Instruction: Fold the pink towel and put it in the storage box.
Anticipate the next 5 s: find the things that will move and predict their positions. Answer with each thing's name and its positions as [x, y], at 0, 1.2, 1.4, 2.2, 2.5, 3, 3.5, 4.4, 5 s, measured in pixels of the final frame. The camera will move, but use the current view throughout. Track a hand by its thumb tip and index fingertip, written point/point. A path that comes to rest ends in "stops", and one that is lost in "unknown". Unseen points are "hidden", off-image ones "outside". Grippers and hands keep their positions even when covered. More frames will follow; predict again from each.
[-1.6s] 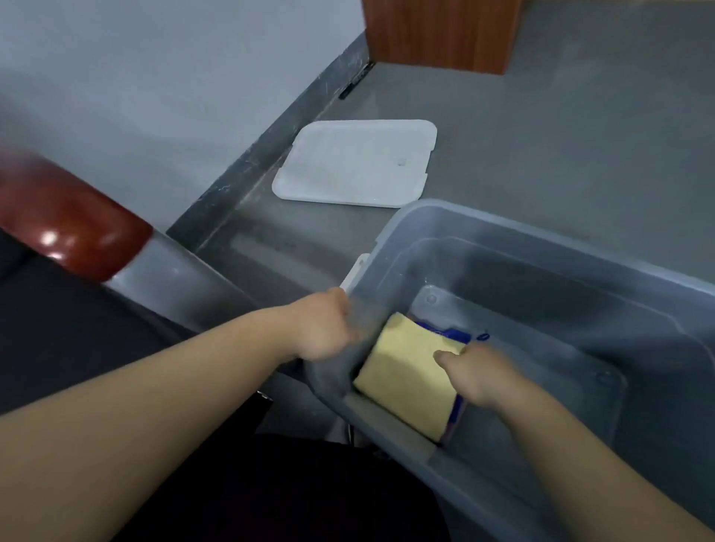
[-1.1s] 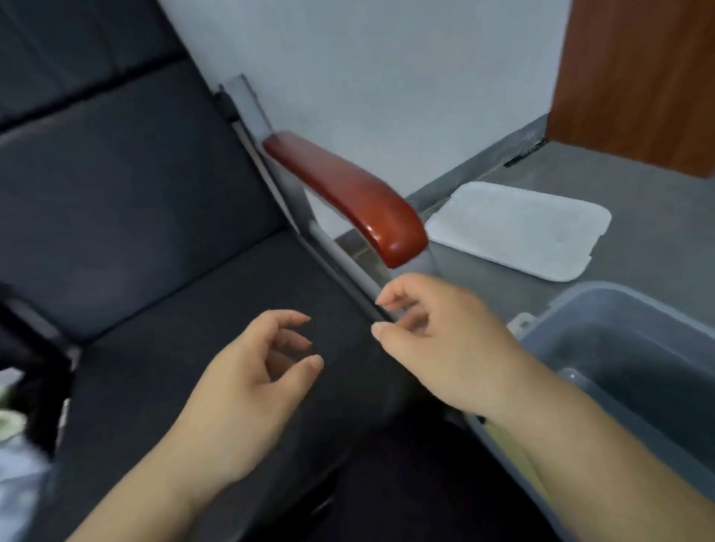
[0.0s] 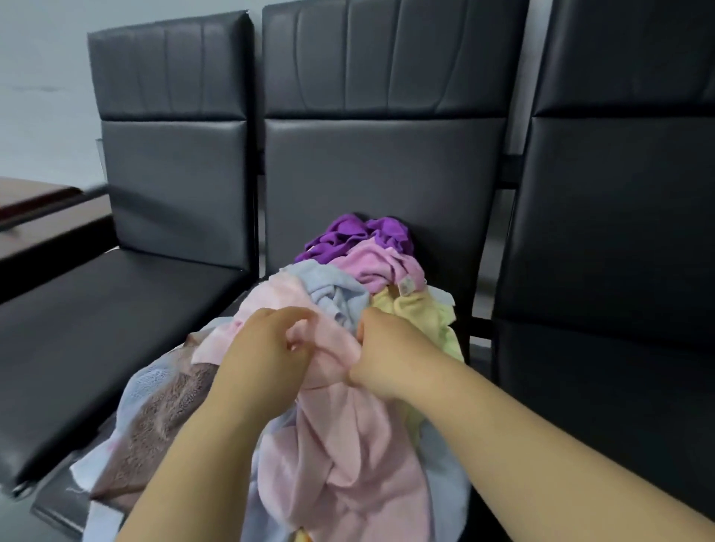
light pink towel: [333, 413] [484, 409] [608, 445] outside [694, 514] [691, 504] outside outside outside
left hand: [303, 341]/[314, 312] [408, 342]/[425, 327] [520, 399]/[540, 407] outside [616, 503]/[612, 491] outside [710, 505]/outside outside outside/[713, 474]
right hand: [350, 373]/[363, 342] [536, 474]/[565, 456] [630, 392]/[580, 366] outside outside outside outside outside outside

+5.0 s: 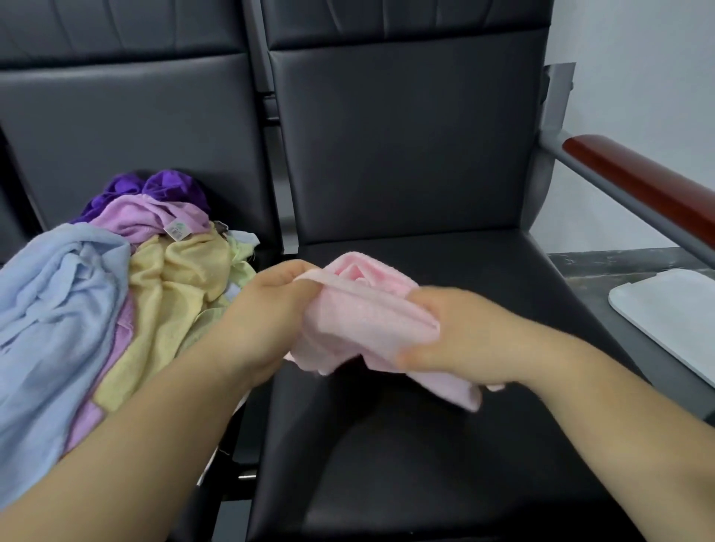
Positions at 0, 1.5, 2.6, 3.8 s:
light pink towel: [366, 318] [358, 327] [374, 319] [398, 291]
left hand: [323, 281]/[334, 294] [356, 320]/[355, 294] [337, 345]/[330, 324] [302, 265]/[319, 255]
right hand: [397, 353]/[404, 344] [422, 337]/[424, 345] [429, 278]/[439, 305] [456, 298]/[436, 269]

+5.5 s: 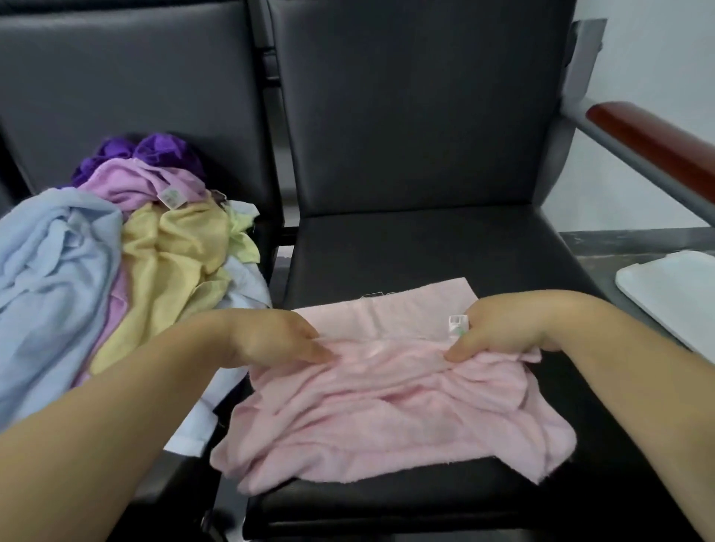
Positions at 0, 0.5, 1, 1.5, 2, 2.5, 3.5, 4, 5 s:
light pink towel: [393, 389] [393, 389] [392, 388] [393, 388] [393, 387] [393, 388] [392, 389] [392, 385] [392, 136]
left hand: [336, 360]/[318, 377] [299, 311]/[292, 329] [284, 305]/[282, 326] [291, 312]/[284, 322] [293, 313]/[286, 323] [292, 313]/[286, 322] [284, 309]/[282, 320] [280, 316]/[267, 313] [198, 123]/[210, 126]
right hand: [443, 363]/[472, 363] [466, 298]/[463, 294] [464, 309]/[449, 287] [460, 275]/[457, 269] [472, 300]/[448, 288] [463, 282]/[451, 279] [460, 280]/[459, 289] [477, 288]/[479, 289] [603, 85]/[579, 85]

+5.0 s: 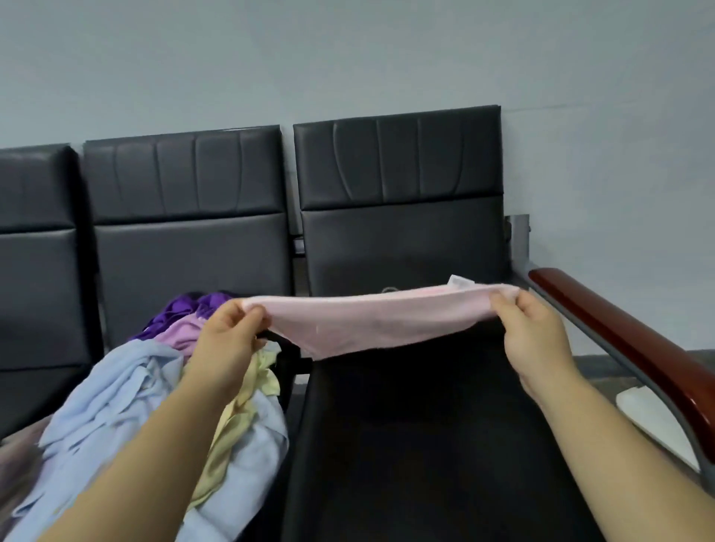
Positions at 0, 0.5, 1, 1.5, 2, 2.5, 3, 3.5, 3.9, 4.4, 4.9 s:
light pink towel: [378, 318] [397, 486] [392, 467] [397, 470] [402, 473] [395, 465] [394, 495] [392, 497] [391, 486] [411, 444] outside
left hand: [257, 310]/[265, 312] [278, 442]/[270, 448] [285, 415]/[284, 432] [316, 434]/[307, 416] [391, 491]/[378, 464] outside/[411, 541] [339, 532]/[330, 525] [330, 447]/[328, 458] [337, 422]/[325, 434] [364, 415]/[362, 425] outside
right hand: [497, 292]/[484, 292] [490, 425]/[496, 432] [473, 397]/[478, 417] [452, 420]/[463, 404] [453, 498]/[452, 491] outside/[424, 514] [442, 514]/[459, 514] [429, 433]/[422, 430] [422, 416]/[438, 423] [438, 395]/[443, 392] outside

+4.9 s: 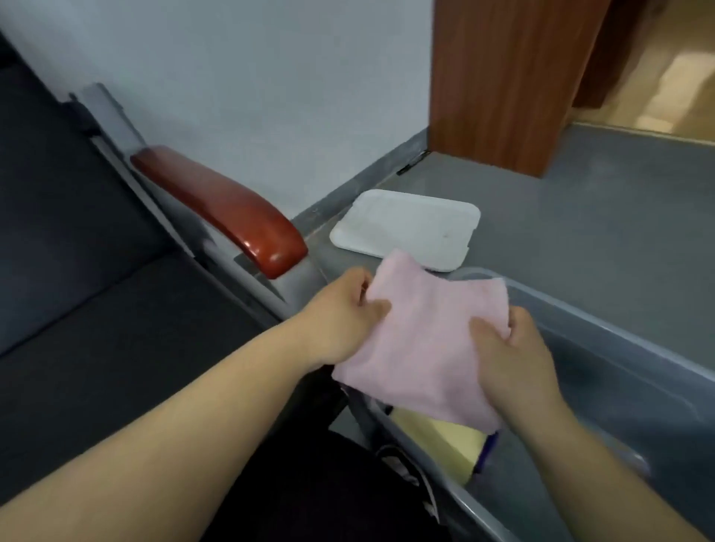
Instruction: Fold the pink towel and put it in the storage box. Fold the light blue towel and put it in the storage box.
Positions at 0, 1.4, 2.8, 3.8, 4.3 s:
left hand: [386, 295]/[376, 299] outside outside outside outside
right hand: [480, 316]/[481, 324] outside outside outside/[14, 471] outside

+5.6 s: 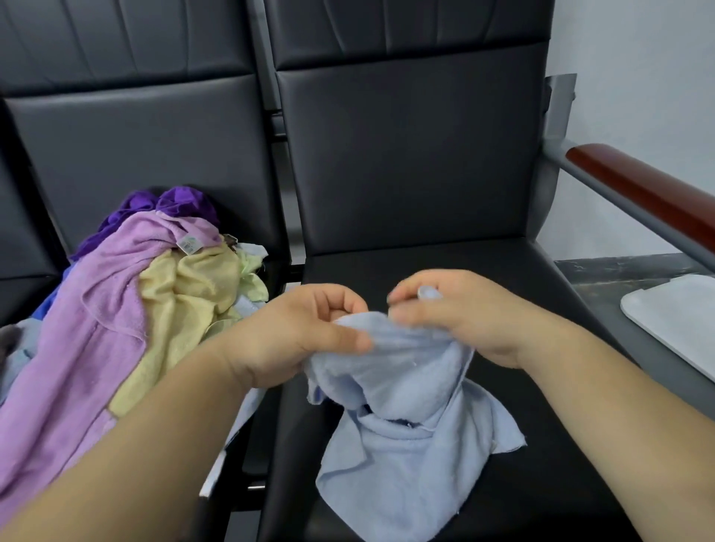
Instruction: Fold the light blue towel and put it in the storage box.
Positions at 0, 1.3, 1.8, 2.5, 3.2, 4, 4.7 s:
light blue towel: [408, 413] [387, 376] [391, 365] [387, 371] [385, 370] [405, 247] [396, 280]
left hand: [370, 352]/[365, 333] [320, 306]/[305, 314] [323, 330]/[314, 331] [317, 290]/[314, 276] [315, 334]/[310, 332] [321, 178]/[322, 141] [320, 231]/[328, 192]
right hand: [385, 313]/[387, 316] [396, 297]/[402, 305] [414, 293]/[401, 286] [437, 346]/[447, 341] [417, 306]/[423, 310] [500, 209]/[525, 199] [492, 235]/[488, 203]

